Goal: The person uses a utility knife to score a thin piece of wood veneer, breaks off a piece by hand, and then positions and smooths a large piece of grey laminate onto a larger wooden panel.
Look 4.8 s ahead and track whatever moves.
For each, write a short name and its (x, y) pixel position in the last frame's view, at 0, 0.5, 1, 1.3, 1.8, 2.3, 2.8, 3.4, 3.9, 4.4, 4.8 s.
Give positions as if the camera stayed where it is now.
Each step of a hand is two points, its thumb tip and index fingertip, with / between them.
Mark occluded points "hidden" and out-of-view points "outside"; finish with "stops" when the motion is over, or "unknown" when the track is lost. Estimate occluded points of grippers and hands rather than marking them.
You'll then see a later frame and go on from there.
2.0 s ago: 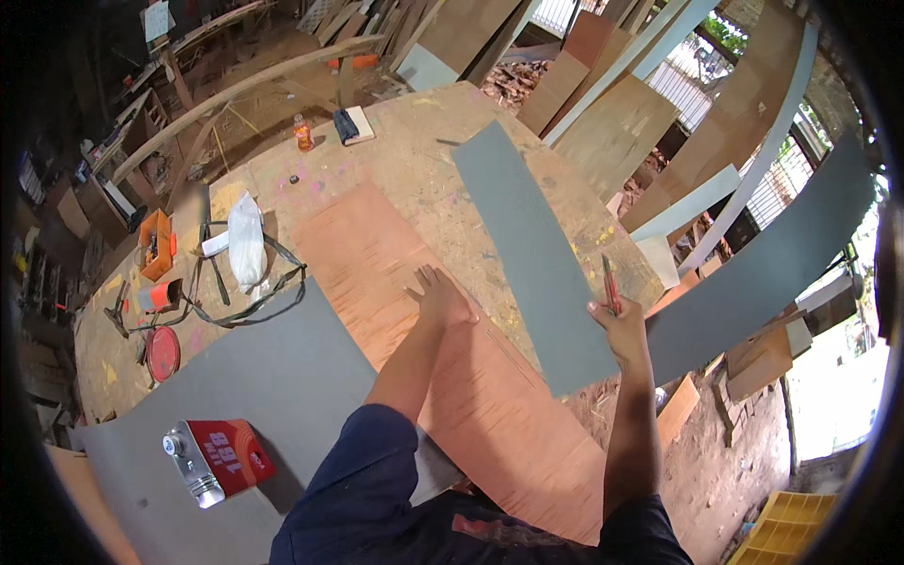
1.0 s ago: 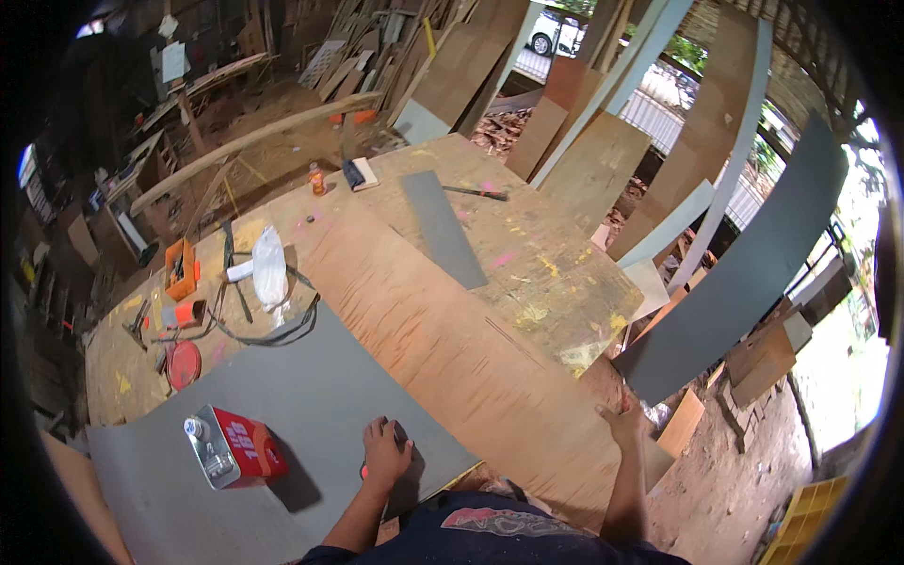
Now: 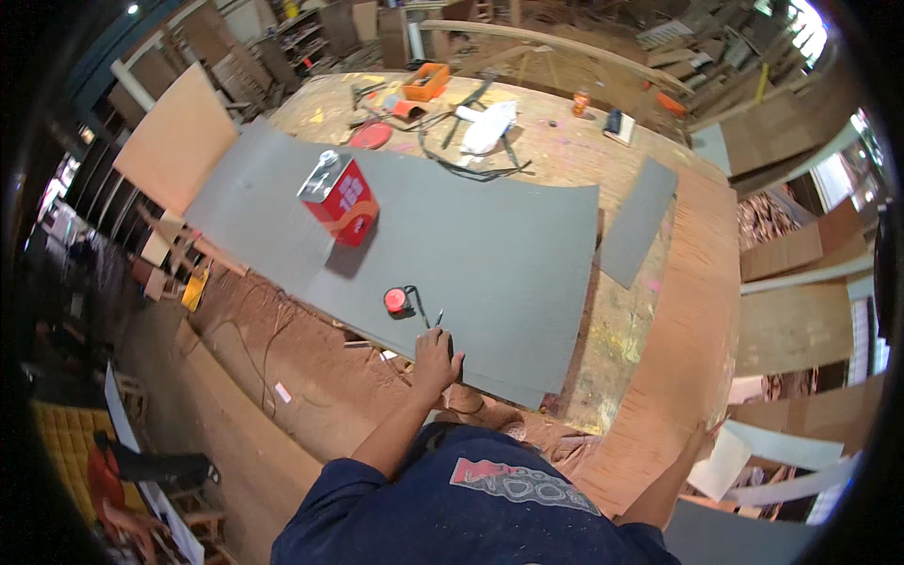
long thin wood veneer strip: (685, 339) (693, 319) stops
red utility knife: (718, 425) (661, 375) (649, 347) (656, 383) stops
red and black tape measure: (397, 299) (397, 299) (397, 299) (397, 299) (517, 326) (682, 370) stops
black marker pen: (438, 321) (444, 334) (363, 316) (354, 282) (385, 317) (513, 309) (627, 352) (660, 348) (681, 344) stops
red metal glue can: (340, 199) (340, 199) (340, 199) (340, 199) (340, 199) (340, 199) (340, 199) (340, 199) (341, 194) (375, 192) (517, 127)
left hand: (461, 354)/(448, 333) (438, 345)/(437, 335) (368, 318)/(367, 322) (363, 286)/(361, 289) (393, 320)/(390, 319) (512, 314)/(515, 313) (613, 362)/(618, 316) (500, 330)/(500, 320) (353, 221)/(313, 211) (391, 216)/(356, 198) (526, 159)/(495, 131)
right hand: (705, 419)/(720, 421) (655, 381)/(670, 387) (627, 337)/(642, 335) (415, 313)/(429, 286) (523, 339)/(524, 319) (672, 378)/(695, 363) (642, 340)/(630, 345) (681, 337)/(695, 330) (567, 320)/(603, 307) (562, 348)/(573, 345) (550, 360)/(563, 360)

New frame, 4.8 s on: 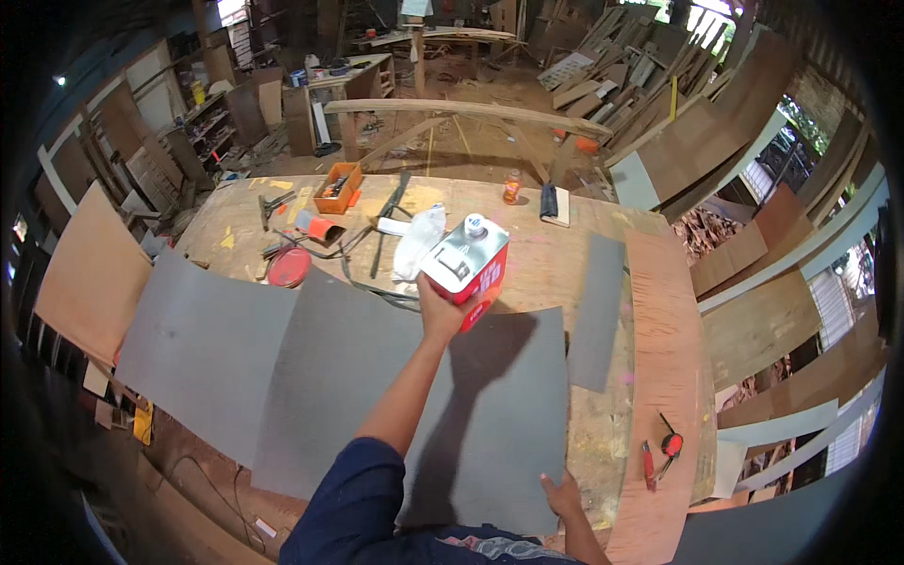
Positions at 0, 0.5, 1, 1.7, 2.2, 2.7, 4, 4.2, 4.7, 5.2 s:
red metal glue can: (468, 271) (498, 239) (496, 247) (493, 258) stops
large grey laminate sheet: (353, 395) (349, 392) (341, 398) (368, 432) (440, 433) (371, 458) (680, 534) (707, 513) (708, 408) (720, 247)
small flat metal blade: (169, 333) (169, 333) (169, 333) (169, 333) (192, 413) hidden hidden hidden hidden hidden
left hand: (478, 295)/(437, 266) (509, 284)/(482, 247) (313, 475)/(284, 468) (295, 455)/(274, 437) (217, 418)/(208, 404) (176, 434)/(190, 438) (406, 542)/(409, 535) (458, 537)/(461, 534) (484, 456)/(488, 456) (532, 296)/(532, 286)
right hand: (543, 477)/(553, 469) (534, 486)/(542, 478) (568, 470)/(580, 456) (789, 374)/(787, 333) (814, 384)/(820, 345) (783, 431)/(802, 396) unknown

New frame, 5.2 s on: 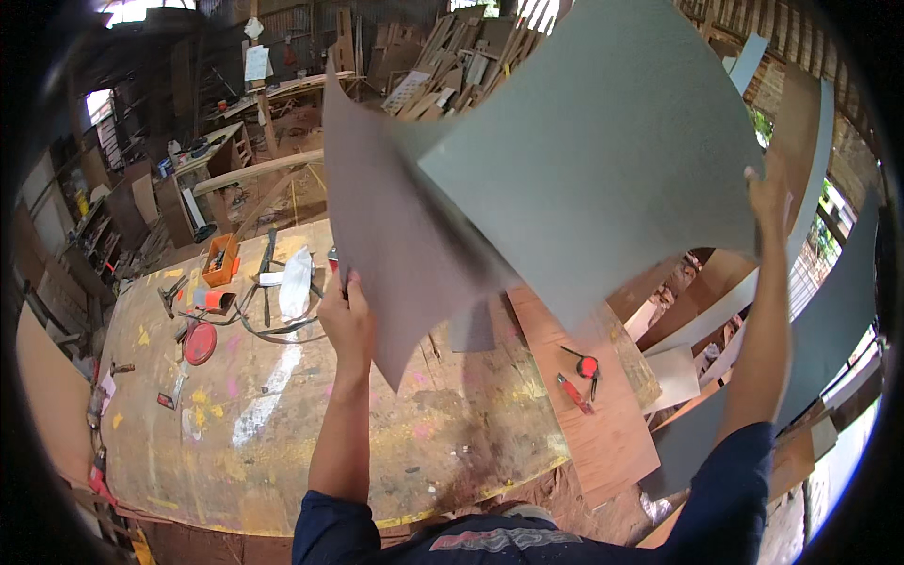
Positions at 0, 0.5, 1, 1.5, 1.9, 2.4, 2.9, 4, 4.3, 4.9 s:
large grey laminate sheet: (516, 184) (551, 150) (532, 161) (496, 162) (491, 162) (311, 325) stops
left hand: (354, 275)/(355, 270) (411, 277)/(403, 266) (415, 316)/(405, 308) (417, 330)/(398, 320) (430, 325)/(396, 306) (438, 353)/(389, 330) (452, 444)/(448, 442) unknown
right hand: (744, 169)/(754, 157) (628, 274)/(639, 275) (597, 306)/(605, 302) (561, 326)/(586, 312) (555, 325)/(586, 309) (583, 362)/(602, 346) (486, 416)/(486, 413) (281, 528)/(281, 523) (212, 518)/(213, 514) (147, 503)/(150, 501)

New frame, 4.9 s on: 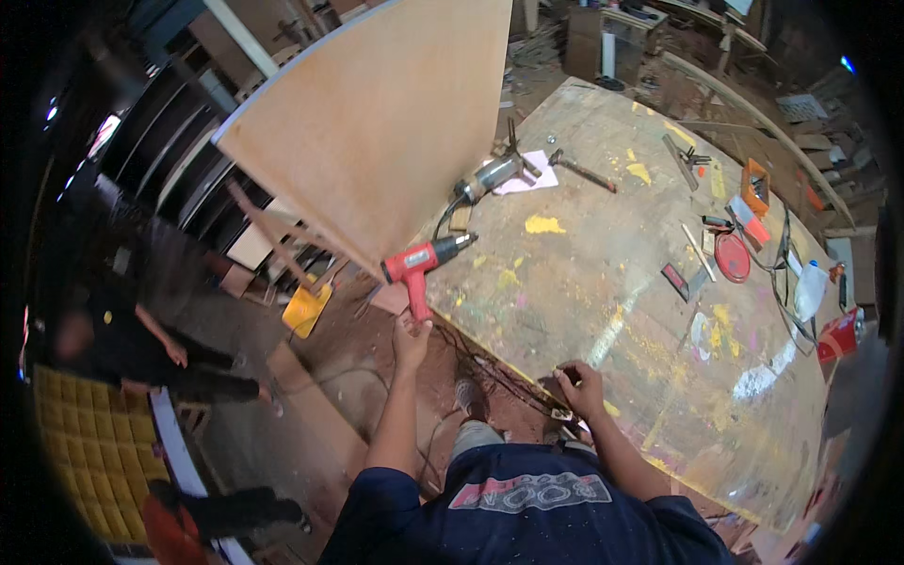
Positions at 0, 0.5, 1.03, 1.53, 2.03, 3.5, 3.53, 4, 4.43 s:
red heat gun: (421, 261) (453, 260) stops
small grey-edged wooden panel: (391, 298) (403, 277) (416, 254) (433, 251) (421, 216) (316, 353) (320, 355) (421, 383) (455, 373)
left hand: (431, 322)/(419, 313) (448, 296)/(439, 276) (390, 299)/(385, 290) (405, 303)/(403, 297) (393, 249)/(387, 244) (280, 343)/(281, 335) (285, 345)/(286, 337) (387, 372)/(394, 367) (397, 357)/(402, 356)
right hand: (559, 373)/(562, 370) (467, 336)/(474, 330) (467, 362)/(474, 361) (397, 361)/(407, 364) (388, 365)/(398, 368) (349, 373)/(347, 347) (353, 376)/(351, 352) (436, 408)/(439, 398) (473, 396)/(480, 391)

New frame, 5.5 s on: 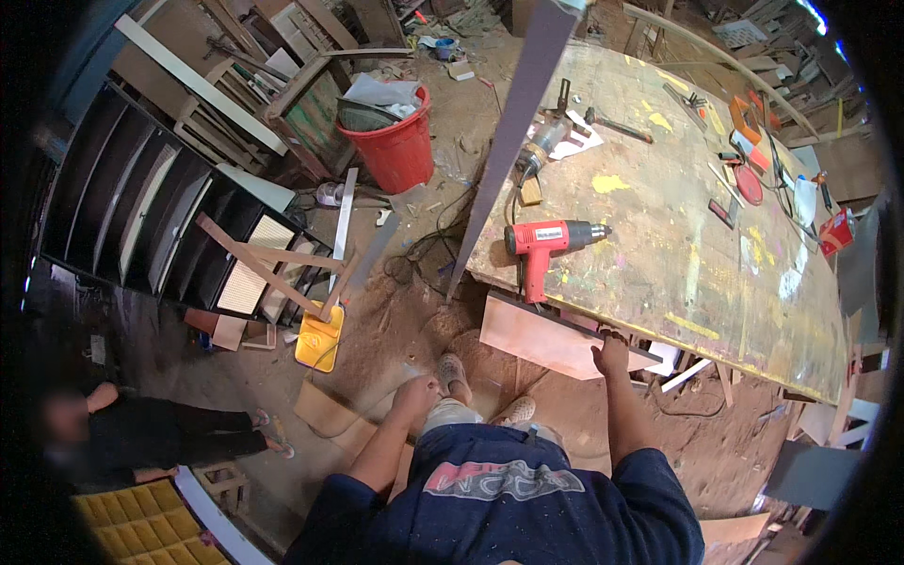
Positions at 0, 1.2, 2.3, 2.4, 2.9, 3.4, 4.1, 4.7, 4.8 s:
small grey-edged wooden panel: (558, 339) (543, 332) (517, 331) stops
large grey-faced wooden panel: (520, 113) (520, 113) (520, 113) (520, 113) outside (543, 87) (524, 72) (511, 36) (507, 34)
left hand: (437, 389)/(435, 384) (416, 398)/(414, 396) (526, 189)/(488, 123) (548, 140)/(517, 54) (532, 50)/outside (492, 254)/(481, 205) (501, 210)/(491, 196) (521, 185)/(502, 162) (515, 177)/(496, 163)
right hand: (593, 347)/(604, 329) (571, 333)/(576, 325) (584, 270)/(597, 261) (606, 225)/(623, 210) (631, 147)/(647, 18) (609, 157)/(570, 103) (623, 194)/(601, 130) (628, 176)/(601, 122) (603, 165)/(587, 107)

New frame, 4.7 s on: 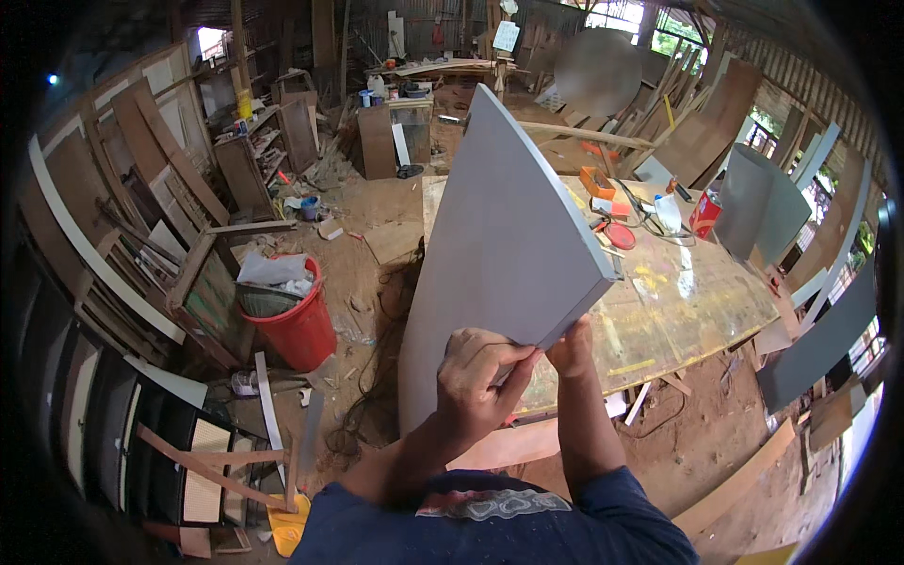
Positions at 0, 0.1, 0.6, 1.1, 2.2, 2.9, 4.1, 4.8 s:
large grey-faced wooden panel: (494, 247) (495, 249) (498, 239) (458, 219) (250, 347) (214, 385) (87, 326) (185, 346)
left hand: (534, 356)/(525, 349) (530, 353)/(519, 350) (531, 359)/(511, 347) (479, 341)/(454, 347) (218, 488)/(196, 477) (235, 524)/(223, 520) outside unknown
right hand: (587, 317)/(544, 280) (579, 322)/(534, 274) (576, 337)/(523, 262) (531, 334)/(481, 232) (336, 170)/(323, 176) (295, 255)/(291, 275) (332, 267)/(309, 289) (561, 380)/(509, 381)

